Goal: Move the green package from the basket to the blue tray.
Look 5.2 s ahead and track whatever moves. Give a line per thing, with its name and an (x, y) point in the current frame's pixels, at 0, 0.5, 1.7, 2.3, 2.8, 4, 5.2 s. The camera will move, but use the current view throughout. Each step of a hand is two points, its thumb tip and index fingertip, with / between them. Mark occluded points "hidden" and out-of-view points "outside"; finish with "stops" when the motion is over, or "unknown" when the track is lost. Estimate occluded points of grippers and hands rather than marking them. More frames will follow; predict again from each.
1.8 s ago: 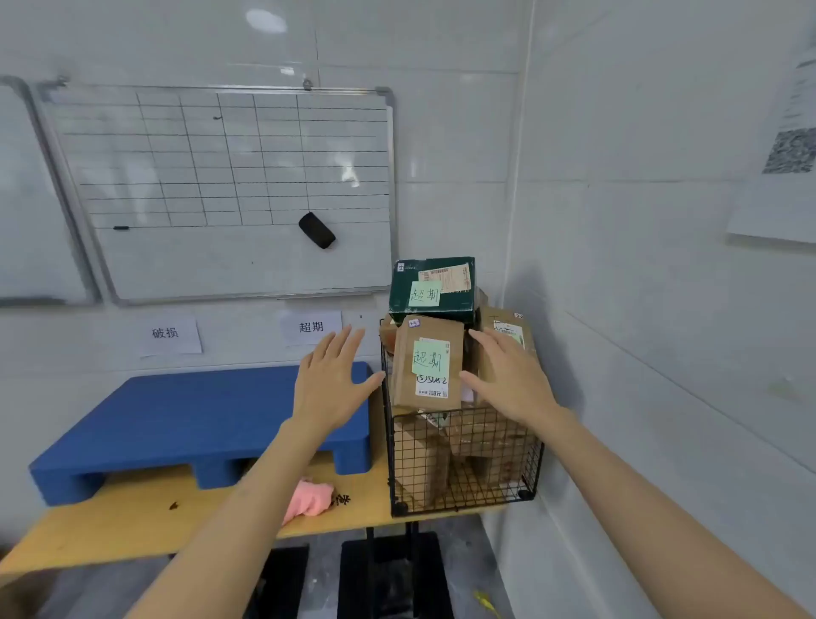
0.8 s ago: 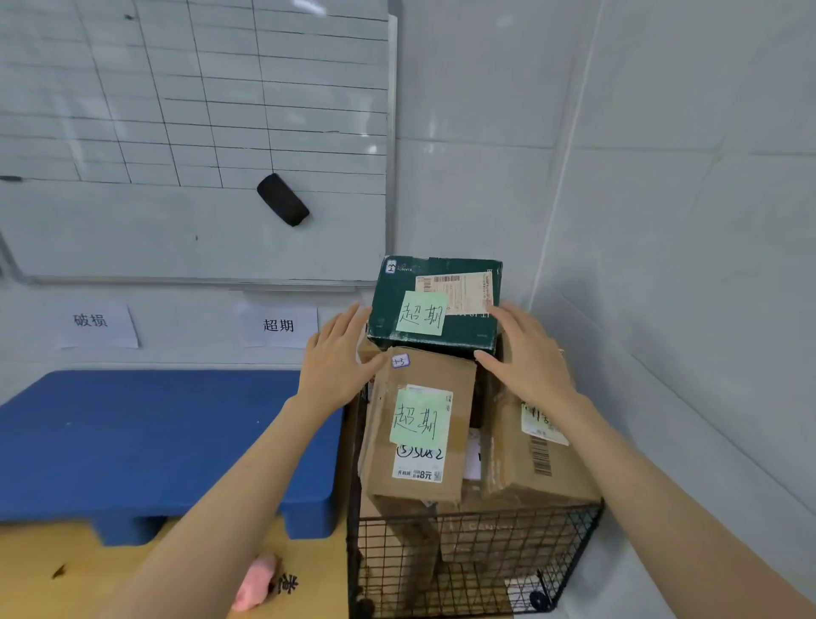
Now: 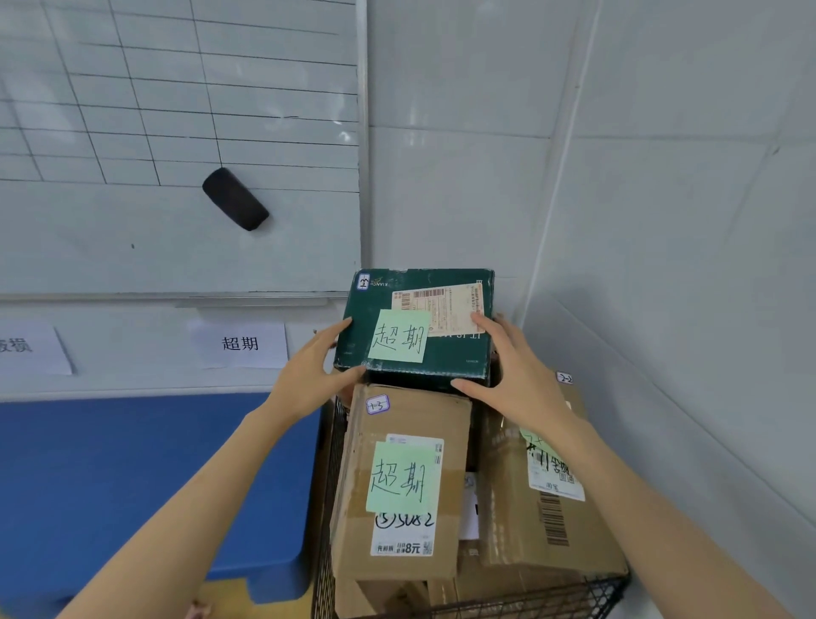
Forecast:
dark green box: (416, 325) (420, 297) (242, 283) (42, 284) (18, 322) (144, 357) (175, 444)
left hand: (367, 366)/(350, 319) (365, 339)/(343, 290) (183, 382)/(76, 292) outside outside (74, 404)/(44, 351) (102, 472)/(87, 430)
right hand: (454, 379)/(477, 310) (454, 343)/(488, 279) (298, 353)/(343, 246) (70, 355)/(124, 255) (14, 381)/(71, 297) (129, 365)/(168, 330) (227, 418)/(248, 388)

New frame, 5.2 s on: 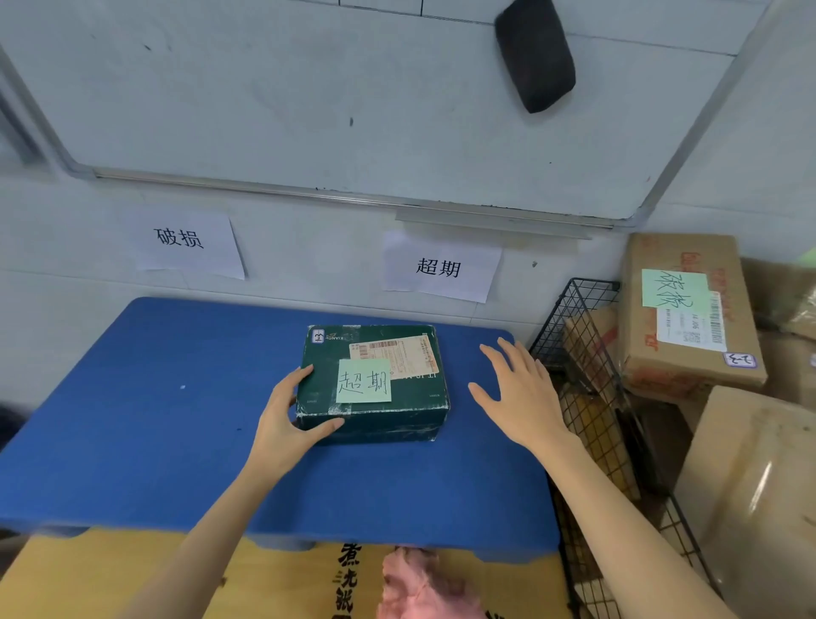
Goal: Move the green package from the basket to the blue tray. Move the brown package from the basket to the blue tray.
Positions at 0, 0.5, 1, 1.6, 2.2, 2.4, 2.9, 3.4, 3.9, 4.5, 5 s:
dark green box: (372, 379) (397, 369) (452, 351) (482, 336) (492, 332) (493, 332) (490, 331) (494, 351) stops
left hand: (339, 422)/(312, 369) (358, 406)/(339, 358) (421, 378)/(400, 335) (455, 360)/(435, 321) (468, 354)/(448, 316) (469, 354)/(449, 316) (433, 352)/(418, 307) (412, 320)/(397, 271) (545, 362)/(513, 286) outside outside
right hand: (473, 379)/(487, 340) (491, 371)/(507, 334) (516, 363)/(537, 331) (516, 359)/(539, 327) (518, 362)/(542, 329) (521, 364)/(545, 331) (501, 359)/(521, 327) (486, 328)/(509, 276) (652, 334)/(701, 247) outside outside

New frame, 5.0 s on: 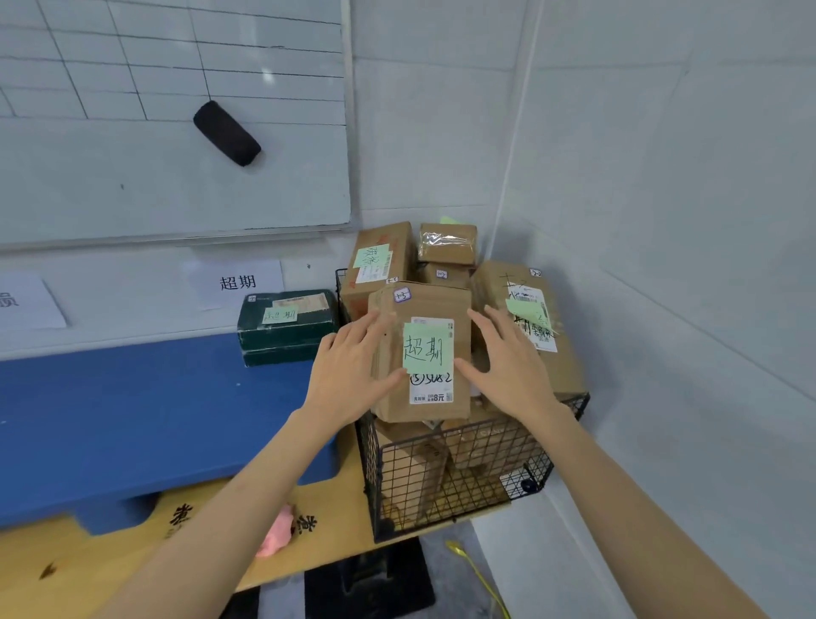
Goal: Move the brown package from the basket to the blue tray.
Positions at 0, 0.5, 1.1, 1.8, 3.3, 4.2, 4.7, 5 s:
brown box with green 超期 note: (422, 351) (420, 353) (420, 348) (430, 261) (114, 229) (3, 290) (71, 285) (93, 303)
left hand: (406, 366)/(390, 313) (412, 361)/(391, 309) (425, 361)/(399, 306) (431, 290)/(400, 215) (64, 295)/outside outside (56, 339)/(0, 283) (86, 354)/(39, 301)
right hand: (455, 356)/(473, 305) (457, 340)/(465, 295) (458, 339)/(460, 293) (467, 275)/(484, 209) (158, 263)/(185, 197) (31, 326)/(50, 257) (89, 308)/(116, 260) (105, 320)/(130, 280)

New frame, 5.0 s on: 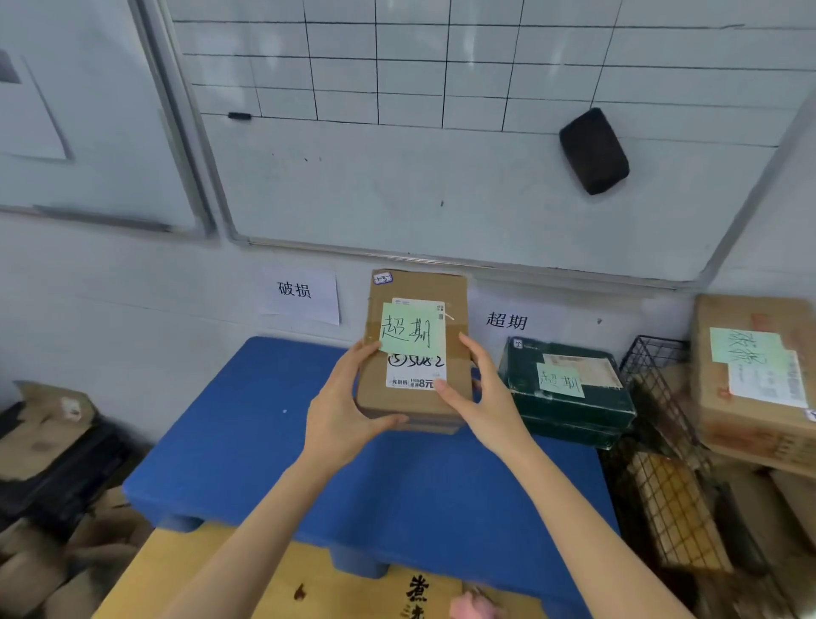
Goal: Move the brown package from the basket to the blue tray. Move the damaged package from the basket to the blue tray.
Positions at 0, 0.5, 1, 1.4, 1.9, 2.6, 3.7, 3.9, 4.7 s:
brown box with green 超期 note: (414, 348) (420, 361) (431, 404) (435, 402) (456, 386) (470, 375) (466, 386) stops
left hand: (409, 417)/(377, 341) (412, 417)/(383, 352) (409, 449)/(389, 399) (423, 445)/(408, 392) (445, 425)/(430, 375) (457, 407)/(447, 360) (622, 470)/(601, 406) (806, 579)/(753, 467) outside
right hand: (434, 381)/(460, 332) (451, 380)/(461, 343) (471, 406)/(475, 382) (484, 415)/(490, 382) (527, 425)/(540, 390) (533, 422)/(548, 390) (687, 497)/(721, 435) outside outside

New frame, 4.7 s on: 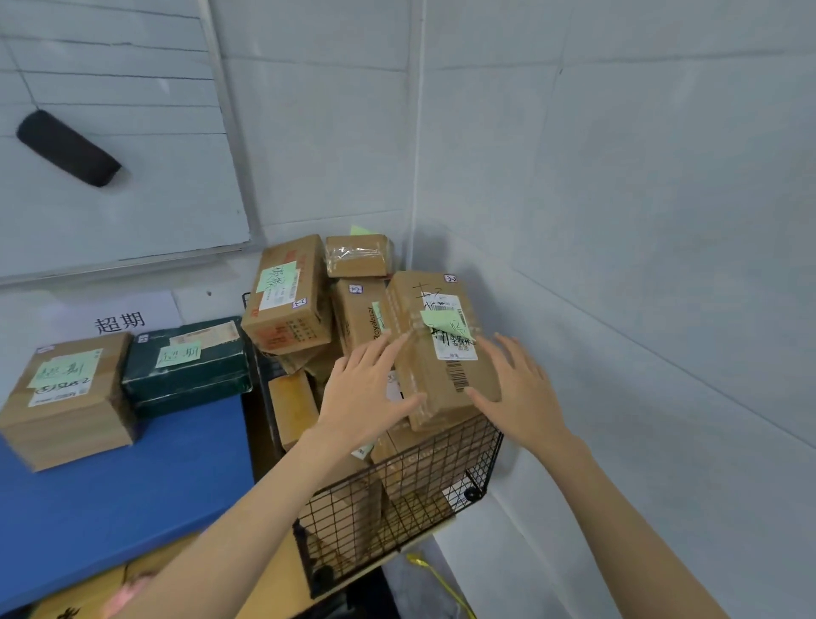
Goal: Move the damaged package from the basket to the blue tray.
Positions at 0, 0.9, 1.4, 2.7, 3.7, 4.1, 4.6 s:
long brown box with green 破损 note: (441, 342) (441, 341) (435, 334) (383, 309) (129, 366) outside outside
left hand: (425, 390)/(405, 331) (438, 383)/(409, 327) (441, 392)/(401, 331) (417, 410)/(396, 353) (170, 499)/(87, 421) outside unknown
right hand: (465, 384)/(480, 333) (469, 369)/(470, 334) (464, 374)/(466, 328) (432, 379)/(424, 328) (203, 449)/(183, 374) outside outside

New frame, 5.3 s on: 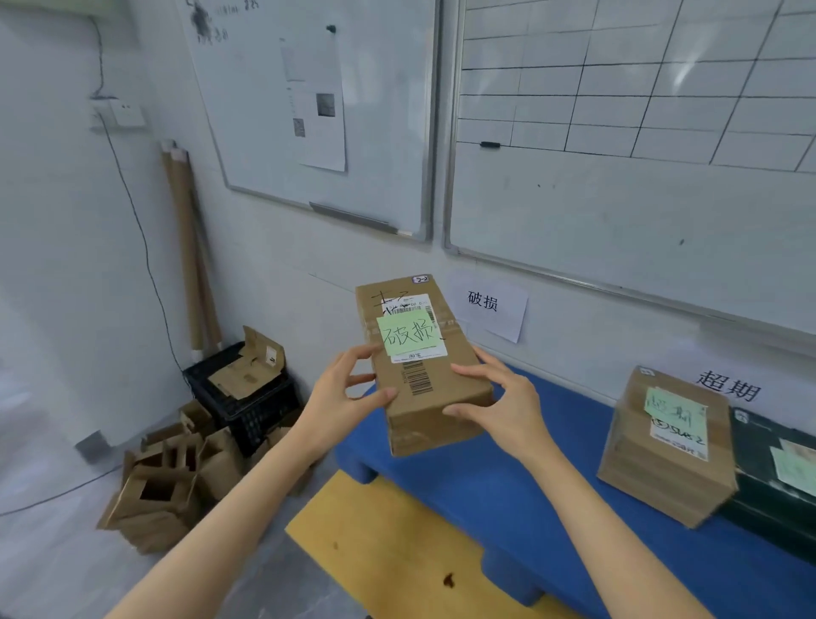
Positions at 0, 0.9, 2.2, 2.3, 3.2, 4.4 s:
long brown box with green 破损 note: (420, 360) (455, 359) (447, 332) (448, 330) (451, 313) (492, 349)
left hand: (394, 386)/(383, 345) (410, 378)/(407, 352) (409, 361)/(414, 338) (409, 359)/(413, 337) (406, 346)/(410, 329) (761, 516)/(760, 458)
right hand: (443, 413)/(451, 367) (485, 409)/(486, 379) (468, 383)/(487, 356) (467, 381)/(486, 355) (481, 363)/(497, 340) outside

